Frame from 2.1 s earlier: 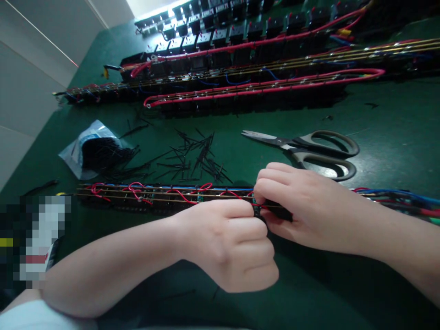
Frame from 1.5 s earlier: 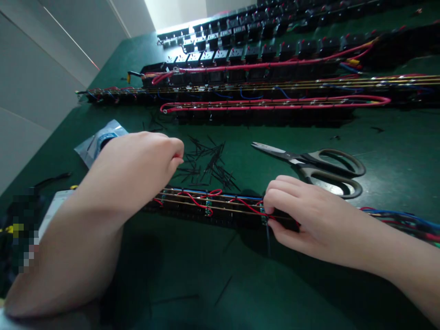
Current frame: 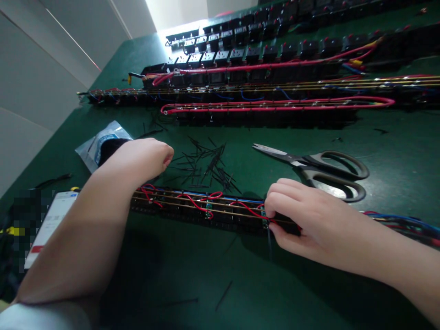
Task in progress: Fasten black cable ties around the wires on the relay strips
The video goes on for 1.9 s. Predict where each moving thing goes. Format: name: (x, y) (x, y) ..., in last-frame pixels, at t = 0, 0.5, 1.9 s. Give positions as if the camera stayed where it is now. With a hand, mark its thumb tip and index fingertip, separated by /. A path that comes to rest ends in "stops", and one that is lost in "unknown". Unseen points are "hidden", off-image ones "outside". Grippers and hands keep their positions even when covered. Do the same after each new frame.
black cable tie: (169, 163) (226, 176) (274, 200)
left hand: (162, 165)/(161, 169) (211, 177)/(213, 184) (261, 197)/(265, 197)
right hand: (275, 217)/(278, 227) (276, 214)/(271, 210) (282, 199)/(282, 195)

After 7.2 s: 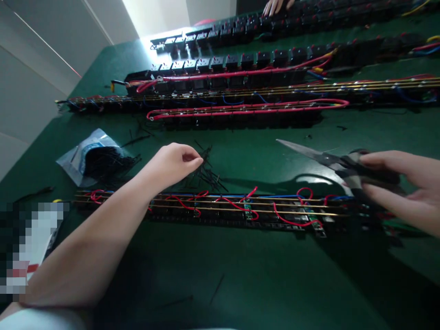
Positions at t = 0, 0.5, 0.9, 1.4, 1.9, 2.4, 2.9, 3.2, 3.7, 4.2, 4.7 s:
black cable tie: hidden (197, 152) (215, 155) (324, 188) (319, 190) (352, 202) (331, 205) (317, 208) (304, 210) (291, 206) (292, 205)
left hand: (202, 161)/(202, 164) (191, 160)/(200, 148) (209, 162)/(211, 152) (303, 190)/(307, 195) (294, 188)/(296, 191) (288, 200)/(287, 204) (284, 197)/(288, 201) (280, 194)/(287, 199) (268, 190)/(284, 194) (272, 191)/(288, 203) (274, 192)/(288, 204)

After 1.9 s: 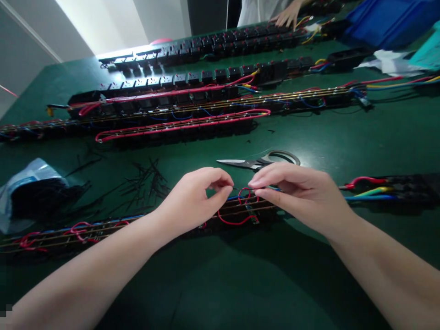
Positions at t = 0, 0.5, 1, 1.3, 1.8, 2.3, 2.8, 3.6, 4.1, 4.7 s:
black cable tie: (242, 188) (254, 195) (244, 200) (235, 204) (229, 208) (225, 206) (225, 204) (235, 195) (245, 198) (260, 192)
left hand: (228, 189)/(232, 190) (229, 200)/(230, 202) (225, 198)/(230, 200) (222, 196)/(229, 198) (214, 193)/(227, 194) (216, 194)/(231, 202) (218, 195)/(232, 203) (229, 194)/(238, 197) (232, 202)/(240, 197) (244, 216)/(243, 195)
right hand: (255, 193)/(252, 189) (272, 188)/(270, 188) (262, 202)/(262, 205) (248, 211)/(246, 218) (240, 216)/(234, 226) (232, 215)/(226, 222) (231, 214)/(226, 219) (272, 174)/(274, 173) (263, 201)/(259, 205) (280, 184)/(283, 187)

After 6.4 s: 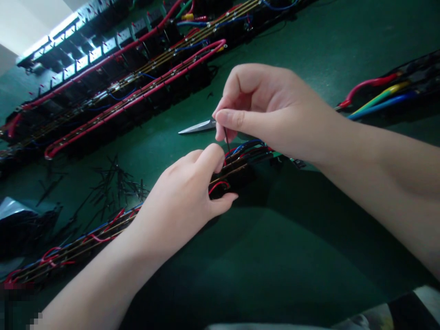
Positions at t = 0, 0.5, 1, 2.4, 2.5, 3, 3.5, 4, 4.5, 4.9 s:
black cable tie: (227, 140) (226, 139) (224, 139) (226, 140) (225, 139) (226, 141) (225, 139) (226, 140) (225, 143) (212, 146)
left hand: (224, 187)/(219, 171) (221, 186)/(219, 175) (221, 187)/(219, 176) (220, 185)/(224, 172) (219, 187)/(222, 170) (219, 189)/(216, 169) (220, 187)/(218, 170) (222, 185)/(220, 166) (230, 187)/(221, 159) (202, 160)/(204, 164)
right hand: (201, 126)/(225, 117) (203, 124)/(225, 119) (203, 129)/(224, 121) (211, 121)/(223, 119) (211, 121)/(223, 120) (211, 124)/(222, 120) (211, 125)/(223, 120) (212, 125)/(222, 120) (211, 125)/(220, 122) (208, 138)/(215, 130)

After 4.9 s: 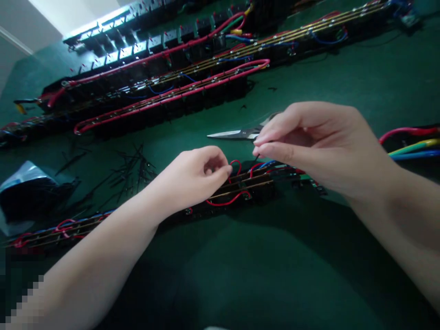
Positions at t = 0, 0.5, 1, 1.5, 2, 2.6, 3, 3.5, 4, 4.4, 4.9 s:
black cable tie: (256, 159) (249, 164) (237, 187) (231, 187) (233, 183) (234, 173) (230, 167) (238, 167) (238, 171) stops
left hand: (230, 168)/(228, 171) (230, 172)/(230, 177) (226, 168)/(229, 176) (216, 166)/(234, 174) (218, 168)/(231, 175) (222, 167)/(221, 179) (226, 152)/(227, 162) (239, 164)/(234, 170) (231, 164)/(239, 168) (232, 166)/(245, 168) (235, 168)/(243, 171)
right hand: (253, 152)/(262, 146) (258, 160)/(259, 157) (252, 194)/(245, 204) (245, 194)/(240, 206) (246, 192)/(240, 205) (243, 178)/(234, 182) (237, 175)/(232, 178) (240, 170)/(238, 170) (242, 178)/(247, 173) (240, 175)/(256, 169) (242, 171)/(250, 171)

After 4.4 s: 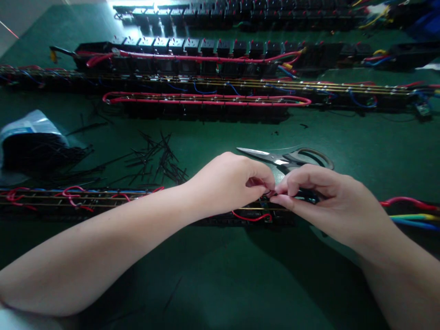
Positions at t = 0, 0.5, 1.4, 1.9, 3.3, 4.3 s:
black cable tie: (271, 193) (271, 193) (268, 187) (270, 186) (277, 185) (260, 185)
left hand: (262, 186)/(273, 192) (265, 189)/(271, 194) (257, 183)/(263, 183) (260, 185)/(265, 184) (262, 187)/(266, 191) (257, 176)/(261, 177)
right hand: (274, 198)/(287, 197) (274, 195)/(282, 197) (276, 193)/(269, 189) (276, 190)/(267, 190) (296, 183)/(294, 182) (271, 201)/(267, 200)

